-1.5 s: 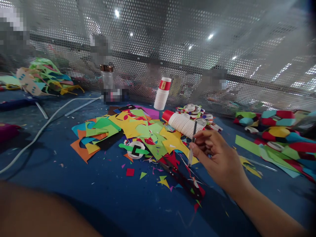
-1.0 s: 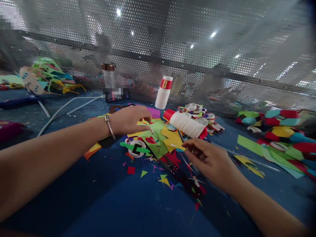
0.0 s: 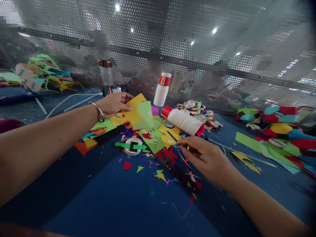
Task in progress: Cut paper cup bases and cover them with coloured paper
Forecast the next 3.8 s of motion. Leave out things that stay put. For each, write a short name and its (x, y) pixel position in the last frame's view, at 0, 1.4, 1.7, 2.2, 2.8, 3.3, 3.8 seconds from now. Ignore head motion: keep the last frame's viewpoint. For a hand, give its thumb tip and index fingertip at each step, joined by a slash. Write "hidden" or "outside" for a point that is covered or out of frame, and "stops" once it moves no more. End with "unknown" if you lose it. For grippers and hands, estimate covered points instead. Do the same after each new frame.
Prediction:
thin grey pen: (178, 145) hidden hidden (193, 134) (175, 155) (172, 154) (170, 154)
light green paper sheet: (144, 115) (174, 125) (167, 122) (154, 155) (142, 194) (145, 198) (143, 196)
yellow paper offcut: (135, 111) hidden hidden (120, 118) stops
left hand: (135, 109)/(136, 101) (158, 121)/(158, 111) (159, 116)/(156, 120) (144, 149)/(147, 132) (131, 152)/(133, 138) (144, 226)/(155, 177) (139, 227)/(156, 164)
right hand: (183, 148)/(176, 144) (190, 135)/(189, 141) (189, 135)/(187, 137) (194, 136)/(187, 128) (181, 153)/(175, 151) (176, 156)/(176, 156) (177, 156)/(175, 156)

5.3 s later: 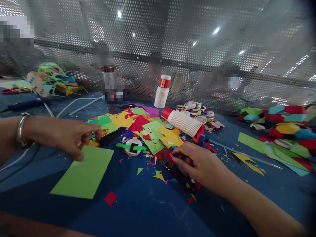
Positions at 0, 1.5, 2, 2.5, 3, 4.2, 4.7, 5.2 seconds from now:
thin grey pen: (170, 154) (182, 166) (183, 167) (182, 167) (179, 163) hidden (177, 161) (179, 160)
light green paper sheet: (84, 172) (91, 152) stops
red paper square: (139, 124) (157, 143) (167, 142) (166, 145) (172, 134) (154, 153) (153, 167) (152, 183)
white paper cup base with green strip: (133, 147) (133, 147) (131, 147) (137, 140) (139, 139) hidden hidden (142, 169)
left hand: (88, 148)/(96, 142) (154, 128)/(156, 118) (133, 157)/(138, 137) (144, 151)/(145, 136) (144, 151)/(147, 131) (153, 156)/(159, 147) unknown
right hand: (176, 158)/(175, 159) (176, 146)/(172, 146) (176, 144)/(180, 152) (174, 139)/(175, 149) (181, 134)/(184, 141) (165, 147)/(167, 151) (171, 145)/(172, 149) (175, 147)/(176, 150)

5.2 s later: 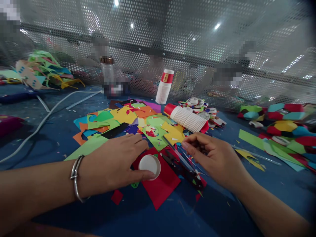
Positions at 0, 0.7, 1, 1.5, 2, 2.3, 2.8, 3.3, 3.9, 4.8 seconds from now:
thin grey pen: (183, 157) (176, 151) (173, 147) stops
red paper square: (159, 181) (159, 181) (161, 181) (161, 206) (160, 207) (160, 204) (158, 203) stops
white paper cup base with green strip: (149, 167) (150, 167) (150, 167) (158, 184) (158, 182) (154, 182) (153, 181) (154, 180) (156, 179) (157, 181)
left hand: (155, 175)/(147, 153) (156, 190)/(150, 145) (160, 189)/(154, 141) (159, 210)/(176, 151) (152, 208)/(175, 153) (156, 199)/(167, 160) (131, 193)/(152, 153) (131, 181)/(139, 167) (133, 176)/(142, 164) (132, 176)/(143, 164)
right hand: (183, 144)/(183, 148) (177, 162)/(177, 167) (179, 169)/(177, 170) (183, 162)/(181, 164) (183, 170)/(178, 175) (183, 172)/(178, 178) (178, 172)/(172, 174) (160, 198)/(156, 163) (161, 193)/(158, 169) (164, 196)/(160, 168)

